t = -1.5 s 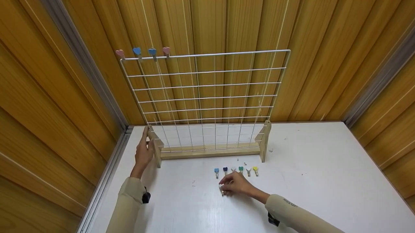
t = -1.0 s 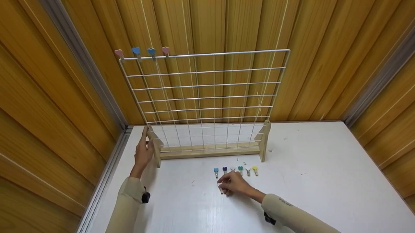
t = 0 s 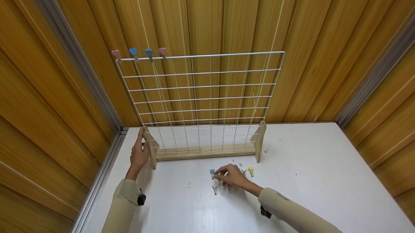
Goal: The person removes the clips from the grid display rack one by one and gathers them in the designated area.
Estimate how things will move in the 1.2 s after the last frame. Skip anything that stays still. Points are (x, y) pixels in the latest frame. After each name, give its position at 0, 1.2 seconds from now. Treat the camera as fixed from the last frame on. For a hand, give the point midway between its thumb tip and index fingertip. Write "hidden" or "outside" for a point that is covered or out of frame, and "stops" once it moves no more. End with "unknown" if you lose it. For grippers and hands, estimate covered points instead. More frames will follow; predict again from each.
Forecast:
right hand: (217, 177) (193, 67)

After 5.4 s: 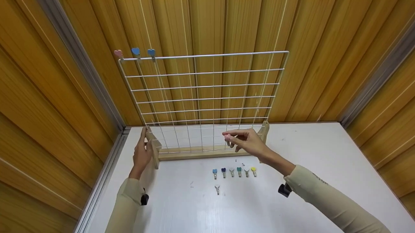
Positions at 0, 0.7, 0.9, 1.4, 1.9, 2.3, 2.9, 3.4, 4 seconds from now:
pink heart clip: (228, 139) (231, 167) (230, 171) (228, 178) (228, 186) stops
right hand: (228, 139) (231, 168) (230, 171) (230, 179) (229, 187) (228, 189) (229, 187) (231, 184) (221, 149)

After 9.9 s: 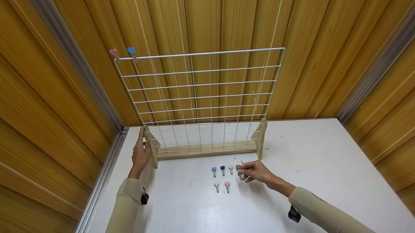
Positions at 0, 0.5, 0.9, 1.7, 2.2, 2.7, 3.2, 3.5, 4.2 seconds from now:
blue heart clip: (241, 174) (239, 180) (238, 183) stops
right hand: (242, 173) (240, 180) (239, 184) (240, 185) (239, 185) (239, 184) (238, 182) (239, 173) (222, 134)

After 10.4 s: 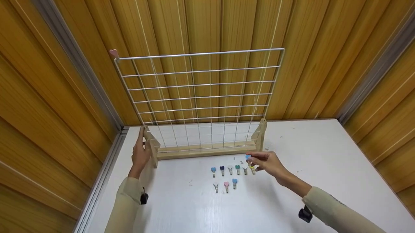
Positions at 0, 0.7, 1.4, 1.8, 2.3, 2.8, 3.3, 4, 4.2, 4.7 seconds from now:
blue heart clip: (249, 159) (250, 177) (246, 185) stops
right hand: (251, 158) (252, 178) (249, 185) (248, 185) (248, 183) (249, 181) (250, 172) (238, 154) (232, 148) (211, 123)

